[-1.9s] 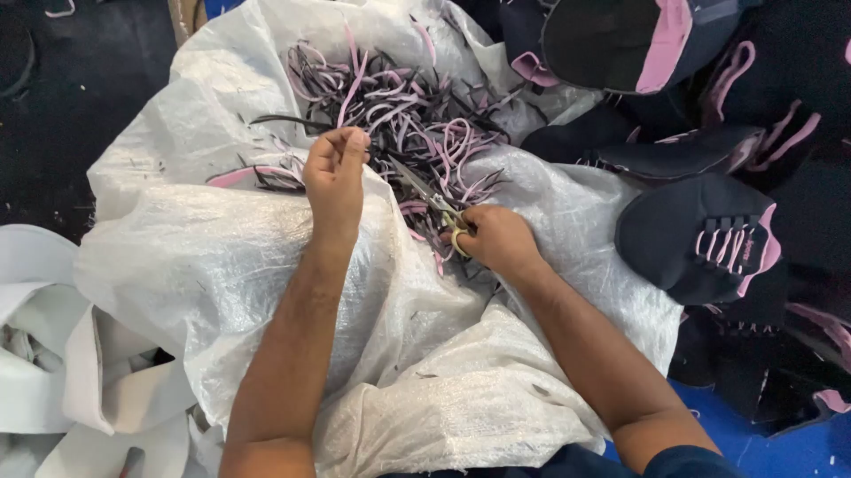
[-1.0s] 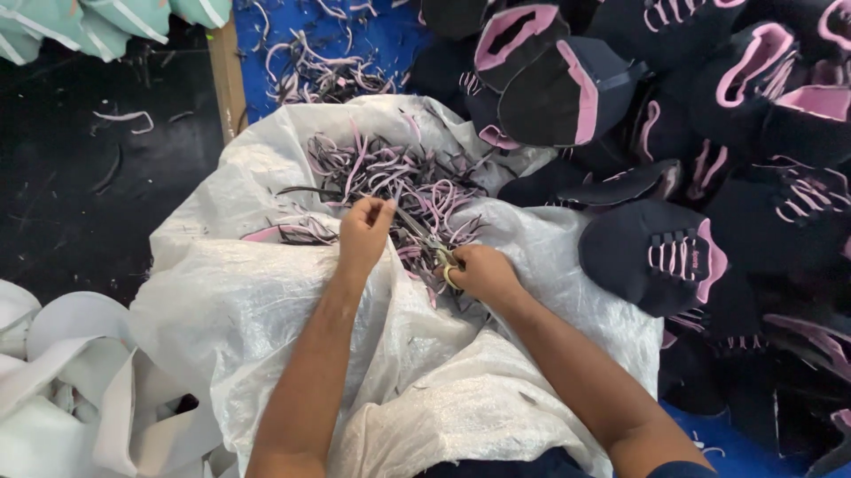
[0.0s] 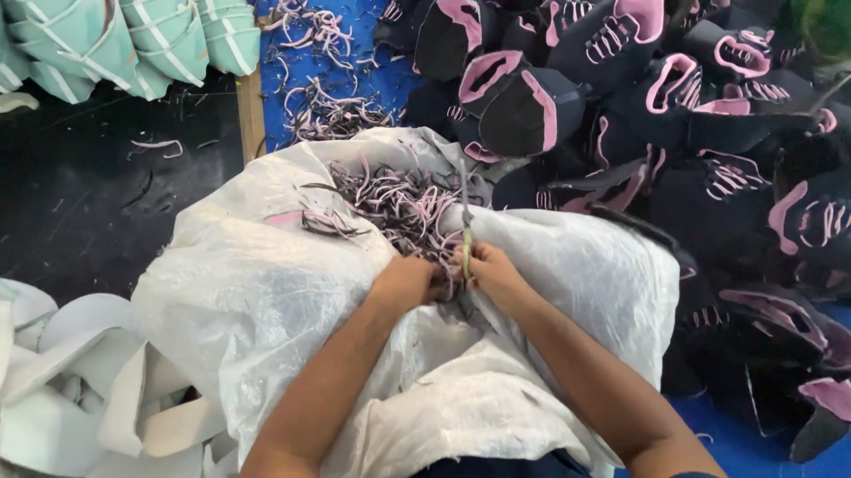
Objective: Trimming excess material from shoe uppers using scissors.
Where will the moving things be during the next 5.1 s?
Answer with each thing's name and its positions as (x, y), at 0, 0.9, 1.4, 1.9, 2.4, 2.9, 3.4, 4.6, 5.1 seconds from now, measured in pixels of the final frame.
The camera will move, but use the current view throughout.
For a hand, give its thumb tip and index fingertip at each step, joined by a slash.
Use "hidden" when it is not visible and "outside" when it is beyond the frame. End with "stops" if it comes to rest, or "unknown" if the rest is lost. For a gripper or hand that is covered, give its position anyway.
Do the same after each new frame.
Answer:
scissors with yellowish handles: (467, 228) (491, 141) (613, 86) (554, 82) (490, 130) (457, 152) (436, 147) (456, 133) (446, 135)
navy shoe upper with pink lining: (469, 133) (469, 133) (478, 130) (484, 127) (484, 127) (484, 127) (484, 127) (381, 144) (424, 180)
navy shoe upper with pink lining: (532, 113) (532, 113) (681, 80) (653, 129) stops
white woven plastic sack: (406, 303) (373, 215) stops
left hand: (439, 295)/(434, 282) (437, 194)/(435, 197) (482, 137)/(470, 148) (451, 138)/(456, 137) (409, 136)/(408, 133) (414, 144)/(414, 144) (411, 143)/(399, 131) (338, 98)/(329, 83) (398, 120)/(387, 98)
right hand: (459, 256)/(454, 258) (483, 153)/(473, 160) (597, 100)/(585, 102) (529, 102)/(523, 115) (493, 134)/(469, 155) (456, 154)/(440, 184) (429, 174)/(429, 180) (424, 163)/(440, 152) (425, 165)/(431, 158)

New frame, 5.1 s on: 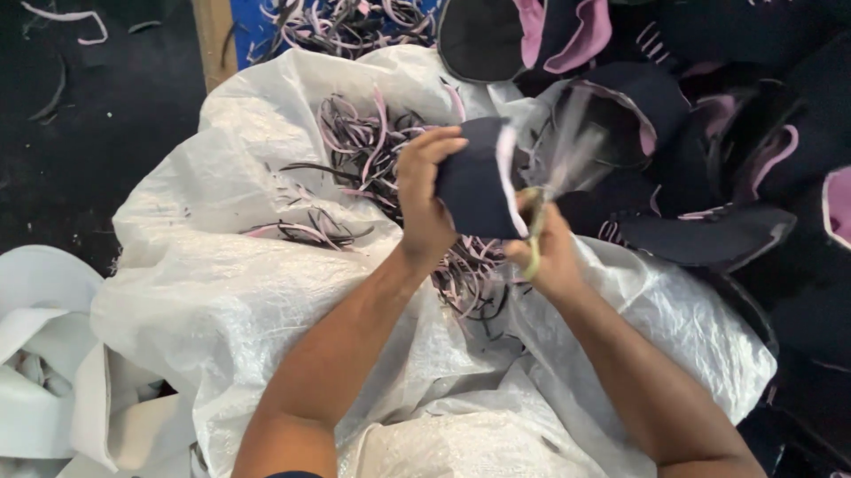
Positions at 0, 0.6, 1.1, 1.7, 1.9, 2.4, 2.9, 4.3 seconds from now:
scissors with yellowish handles: (548, 193) (604, 191) (555, 187) (484, 225) (486, 228) (487, 223) (485, 229) (476, 223)
navy shoe upper with pink lining: (485, 175) (531, 172) (496, 160) (410, 122) (420, 127) (423, 131) (409, 119) (425, 132)
left hand: (480, 178)/(471, 147) (475, 173)/(464, 141) (514, 212)/(501, 178) (409, 149)/(395, 115) (434, 163)/(419, 124) (435, 165)/(423, 129) (416, 155)/(401, 120) (401, 149)/(396, 133)
right hand: (508, 251)/(514, 210) (535, 215)/(540, 186) (509, 221)/(522, 215) (472, 282)/(496, 261) (469, 278)/(503, 259) (472, 274)/(498, 255) (476, 282)/(488, 264) (467, 258)/(500, 246)

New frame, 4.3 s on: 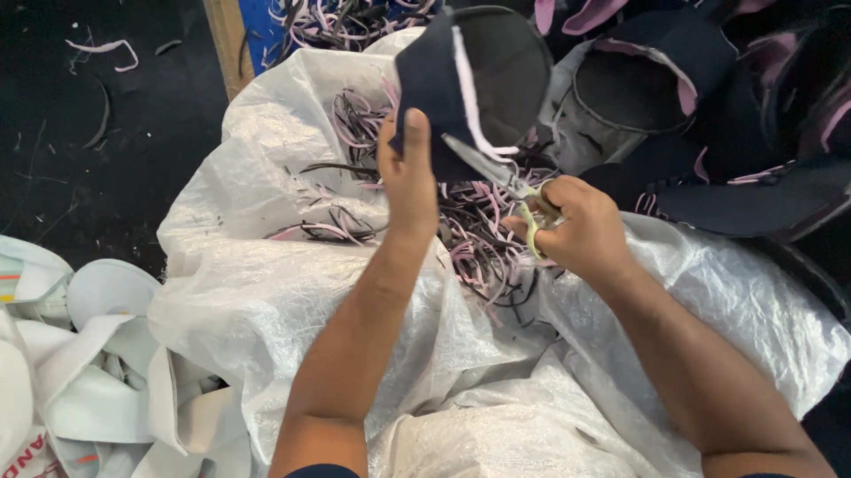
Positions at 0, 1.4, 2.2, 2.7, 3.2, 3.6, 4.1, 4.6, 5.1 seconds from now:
scissors with yellowish handles: (516, 189) (529, 175) (527, 179) (521, 186) (535, 167) (523, 183) (516, 192) (523, 181) (523, 182)
navy shoe upper with pink lining: (463, 90) (480, 94) (484, 92) (467, 76) (496, 85) (497, 85) (473, 80) (499, 95) (486, 88)
left hand: (424, 118)/(421, 99) (456, 125)/(455, 99) (446, 128)/(449, 107) (455, 124)/(457, 106) (477, 134)/(486, 118) (472, 137)/(477, 124) (440, 120)/(448, 103) (468, 135)/(478, 125) (462, 128)/(469, 130)
right hand: (507, 227)/(544, 212) (508, 219)/(525, 222) (506, 220)/(528, 224) (504, 244)/(522, 222) (515, 210)/(524, 216) (506, 240)/(518, 222) (501, 244)/(518, 238) (501, 236)/(523, 229) (510, 240)/(521, 232)

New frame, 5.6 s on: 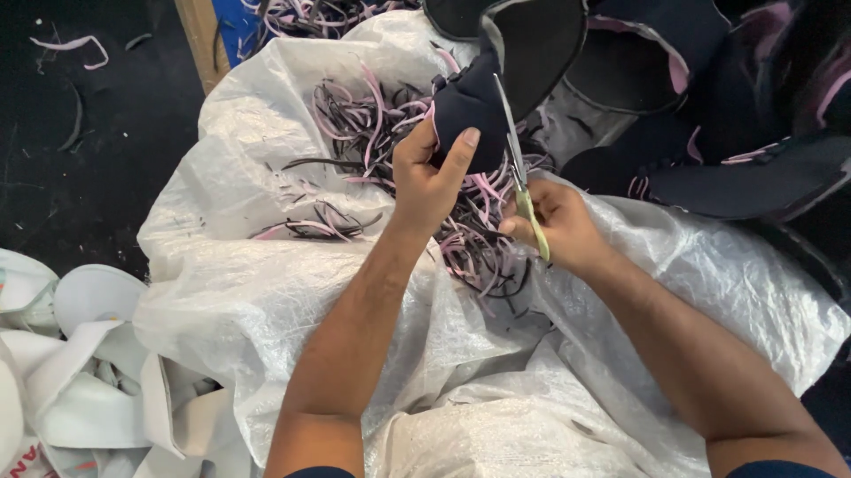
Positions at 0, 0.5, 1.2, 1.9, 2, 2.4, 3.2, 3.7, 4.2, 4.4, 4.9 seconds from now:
scissors with yellowish handles: (519, 173) (519, 189) (519, 177) (519, 171) (524, 171) (524, 169) (520, 171) (520, 167) (518, 167) (523, 161) (544, 161)
navy shoe upper with pink lining: (495, 82) (474, 75) (479, 85) (472, 83) (478, 86) (475, 90) (485, 94) (485, 93) (484, 96) (481, 93) (461, 99)
left hand: (470, 135)/(471, 116) (442, 113)/(474, 119) (462, 122)/(471, 122) (460, 117)/(470, 124) (473, 126)/(474, 124) (471, 125)/(465, 147) (473, 127)/(481, 126) (471, 124)/(479, 124) (475, 126)/(475, 137) (477, 124)/(473, 146) (368, 111)/(434, 118)
right hand: (504, 228)/(514, 219) (499, 238)/(528, 218) (500, 233)/(527, 209) (497, 223)/(528, 213) (500, 223)/(528, 210) (500, 211)/(531, 214) (495, 217)/(520, 213) (505, 218)/(515, 219) (496, 216)/(516, 212) (501, 206)/(519, 212) (510, 201)/(522, 203)

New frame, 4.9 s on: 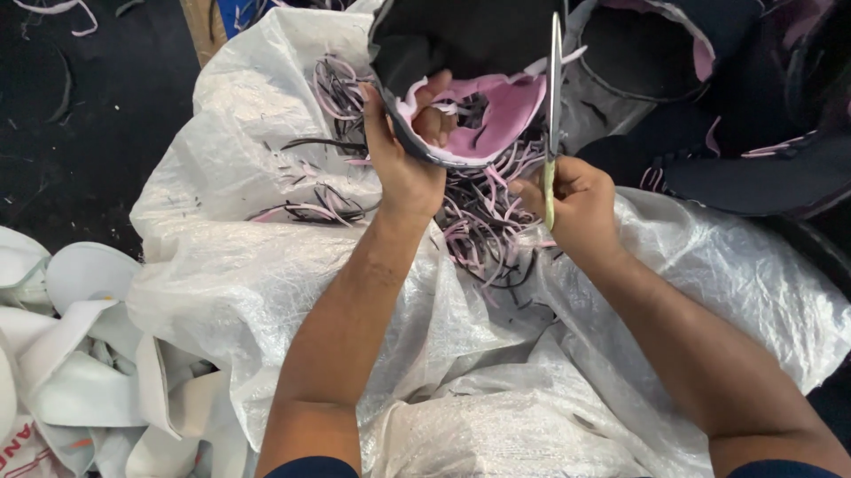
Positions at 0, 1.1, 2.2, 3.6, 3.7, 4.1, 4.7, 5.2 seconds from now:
scissors with yellowish handles: (552, 146) (587, 146) (549, 154) (573, 157) (572, 155) (581, 161) (609, 129) (575, 69)
navy shoe upper with pink lining: (465, 80) (535, 212) (466, 179) (508, 191) (505, 186) (448, 177) (581, 212) (541, 190)
left hand: (367, 93)/(437, 100) (501, 183)/(525, 111) (446, 162)/(438, 113) (432, 209)/(437, 181) (432, 212)/(438, 184) (472, 188)/(482, 161) (512, 223)/(522, 204) (493, 154)/(491, 107)
right hand: (515, 188)/(527, 190) (543, 172)/(557, 156) (570, 169)/(598, 148) (563, 187)/(606, 159) (562, 187)/(607, 160) (547, 193)/(581, 193) (527, 197)/(497, 157) (530, 201)/(530, 179)

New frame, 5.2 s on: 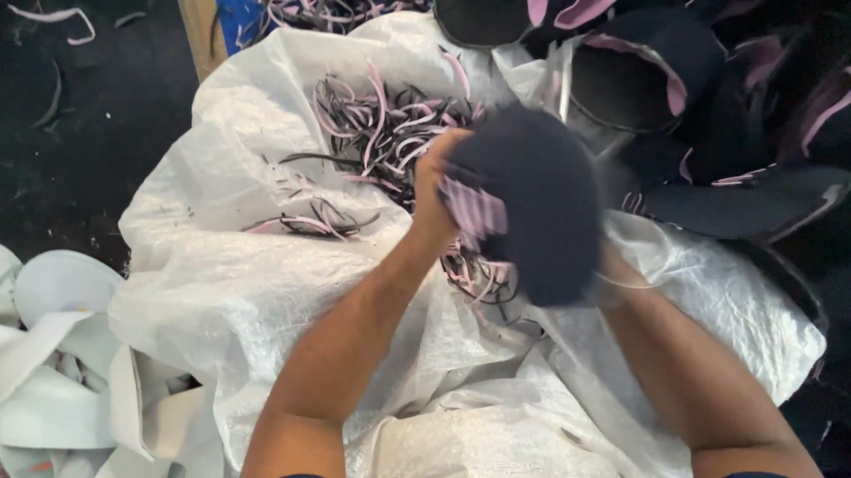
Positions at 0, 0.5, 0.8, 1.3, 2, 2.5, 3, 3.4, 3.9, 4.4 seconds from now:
scissors with yellowish handles: (562, 93) (567, 94) (557, 102) (543, 173) (532, 174) (541, 170) (564, 140) (578, 137) (575, 133) (569, 132)
navy shoe upper with pink lining: (529, 202) (524, 177) (556, 239) (441, 141) (427, 140) (418, 121) (439, 117) (497, 115) (462, 95) (469, 90)
left hand: (486, 166)/(484, 123) (492, 145)/(499, 105) (521, 191)/(516, 113) (419, 108)/(423, 90) (438, 113)/(466, 116) (467, 113)/(500, 145) (467, 156)/(514, 171) (512, 170)/(525, 171) (492, 146)/(492, 150) (487, 136)/(493, 154)
right hand: (518, 212)/(519, 192) (528, 227)/(521, 222) (528, 210)/(529, 201) (515, 212)/(529, 203) (517, 215)/(524, 220) (511, 219)/(522, 222) (513, 192)/(570, 176) (562, 172)/(575, 181) (533, 192)/(573, 178) (531, 194)/(578, 182)

